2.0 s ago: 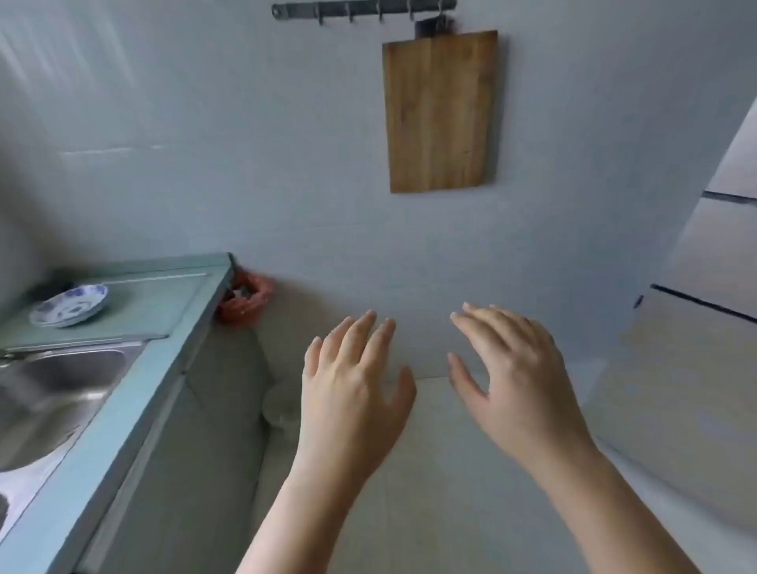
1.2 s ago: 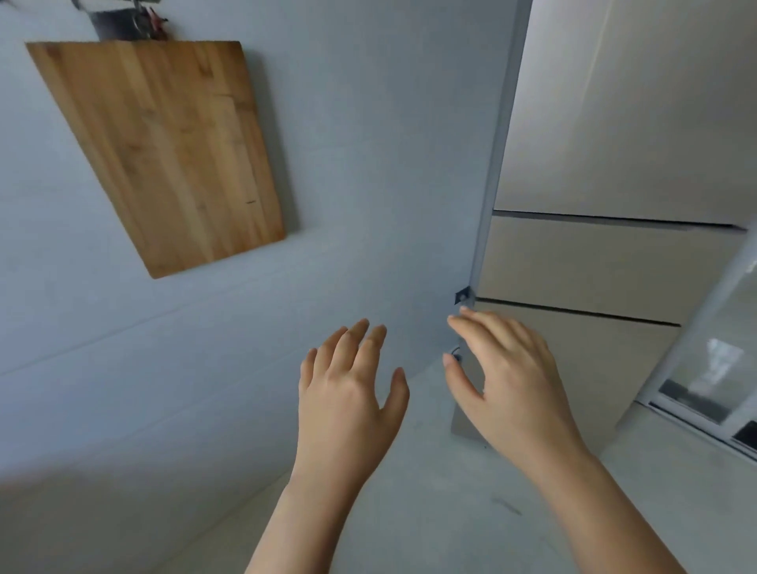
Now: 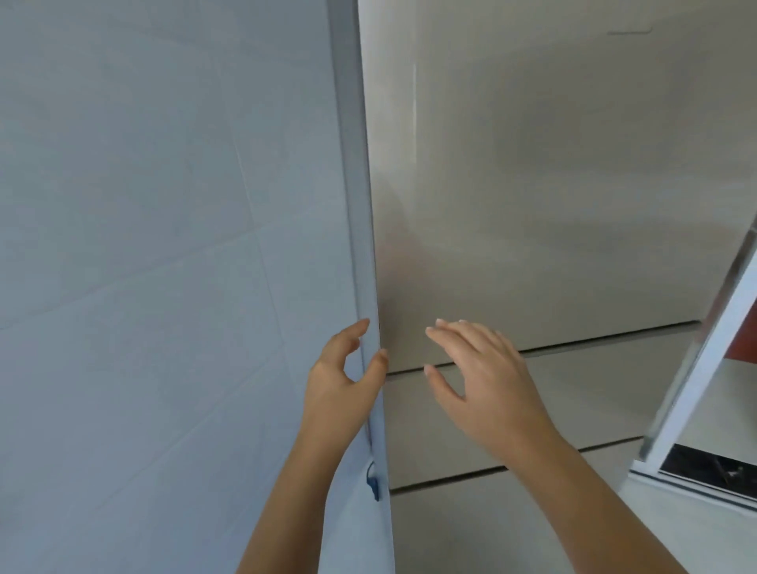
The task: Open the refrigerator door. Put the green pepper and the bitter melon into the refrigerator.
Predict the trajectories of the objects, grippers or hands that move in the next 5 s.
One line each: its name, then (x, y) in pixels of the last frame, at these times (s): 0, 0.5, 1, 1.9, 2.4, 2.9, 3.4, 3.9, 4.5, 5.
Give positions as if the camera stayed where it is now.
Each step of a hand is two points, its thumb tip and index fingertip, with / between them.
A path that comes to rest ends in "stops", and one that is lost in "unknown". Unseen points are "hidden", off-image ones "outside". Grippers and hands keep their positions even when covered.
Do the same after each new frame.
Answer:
upper refrigerator door: (556, 172) (537, 177) (549, 180) (691, 257) outside outside outside outside outside outside
left hand: (383, 350)/(374, 315) (384, 307)/(379, 280) (394, 317)/(383, 290) (615, 569)/(631, 511) outside outside outside outside outside outside
right hand: (432, 362)/(431, 336) (419, 325)/(421, 302) (429, 355)/(428, 325) outside/(650, 509) outside unknown

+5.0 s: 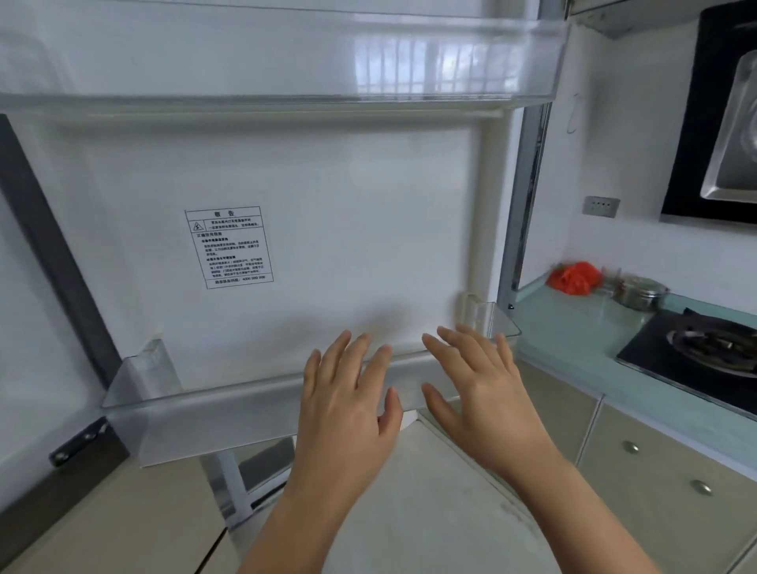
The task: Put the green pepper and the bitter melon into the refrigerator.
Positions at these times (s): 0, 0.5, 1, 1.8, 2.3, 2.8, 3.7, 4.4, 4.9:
upper refrigerator door: (296, 213) (293, 212) (349, 231) stops
left hand: (387, 385)/(383, 352) (404, 349)/(392, 328) (500, 370)/(500, 346) unknown
right hand: (427, 382)/(425, 341) (423, 338)/(417, 306) (538, 380)/(544, 351) unknown

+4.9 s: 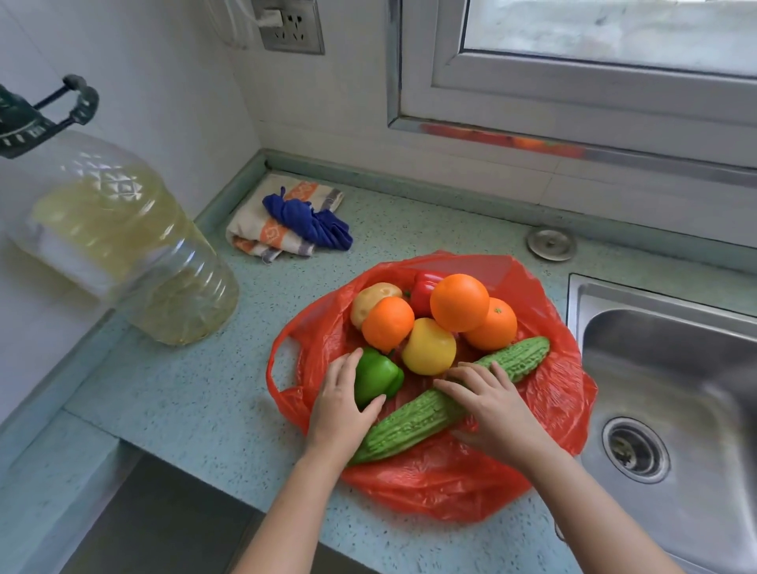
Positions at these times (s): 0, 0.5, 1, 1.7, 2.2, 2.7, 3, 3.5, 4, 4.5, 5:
green bell pepper: (376, 376) (370, 390) (331, 373) (297, 321) (535, 528) hidden hidden hidden hidden hidden hidden
bitter melon: (450, 400) (451, 400) (438, 397) (479, 407) outside hidden hidden hidden hidden hidden hidden
left hand: (385, 392)/(361, 344) (381, 404)/(353, 353) (343, 395)/(305, 339) (296, 352)/(274, 277) (520, 566)/(533, 461) unknown
right hand: (455, 441)/(439, 385) (467, 432)/(440, 384) (451, 421)/(435, 374) (481, 444)/(498, 383) outside unknown

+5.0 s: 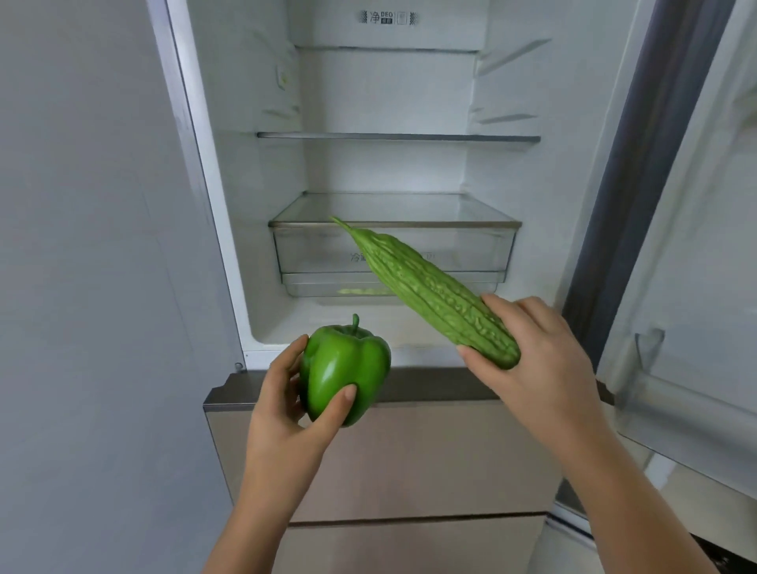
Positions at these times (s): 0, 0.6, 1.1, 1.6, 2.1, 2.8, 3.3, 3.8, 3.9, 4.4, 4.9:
green bell pepper: (344, 372) (317, 251) (326, 208) (347, 193) stops
bitter melon: (447, 303) (407, 235) (427, 207) (431, 194) (428, 193) stops
left hand: (357, 398)/(315, 337) (332, 259)/(300, 221) (339, 216)/(315, 176) (352, 198)/(340, 163) (358, 196)/(353, 163) (354, 196)/(349, 165) (353, 190)/(344, 161) (352, 196)/(344, 178) (353, 201)/(346, 189) (351, 242)/(351, 231) (353, 278)/(351, 265)
right hand: (464, 350)/(481, 300) (400, 248)/(409, 212) (404, 222)/(405, 189) (398, 194)/(398, 169) (398, 194)/(398, 174) (399, 195)/(401, 173) (399, 189)/(401, 168) (392, 187)/(396, 174) (396, 196)/(401, 182) (385, 235)/(393, 227) (390, 268)/(396, 257)

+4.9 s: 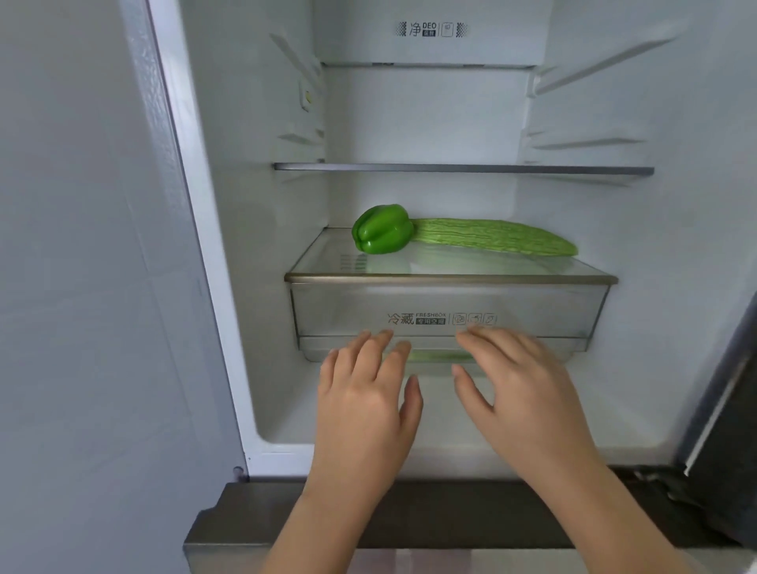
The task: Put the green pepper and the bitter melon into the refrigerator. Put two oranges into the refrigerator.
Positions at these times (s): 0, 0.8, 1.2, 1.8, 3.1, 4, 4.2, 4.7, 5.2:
left hand: (406, 373)/(399, 347) outside unknown
right hand: (461, 360)/(462, 337) outside unknown

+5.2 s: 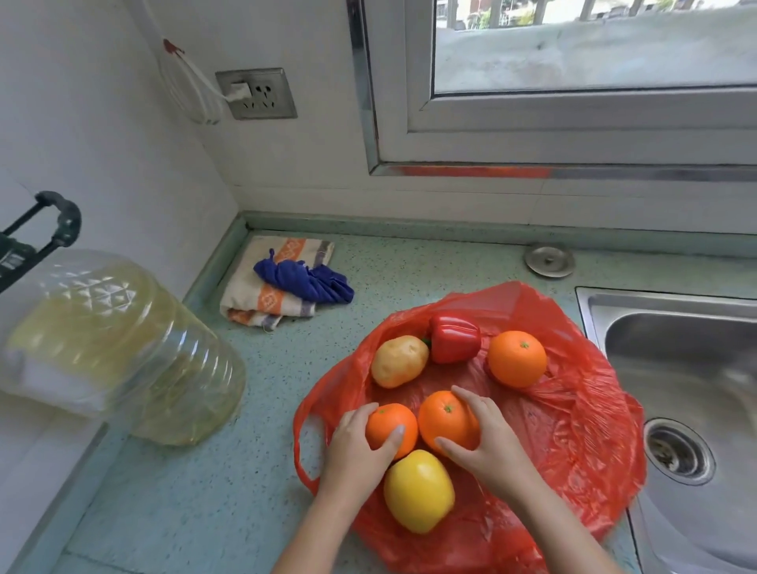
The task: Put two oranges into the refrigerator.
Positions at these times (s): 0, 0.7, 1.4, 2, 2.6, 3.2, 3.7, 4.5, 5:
smaller orange: (392, 430) (430, 382) (675, 511) hidden hidden hidden hidden hidden hidden
larger orange: (448, 421) (511, 387) outside hidden hidden hidden hidden hidden hidden
left hand: (400, 423)/(379, 395) (450, 394)/(433, 351) outside/(729, 481) unknown
right hand: (432, 438)/(448, 380) (495, 402)/(525, 349) outside unknown

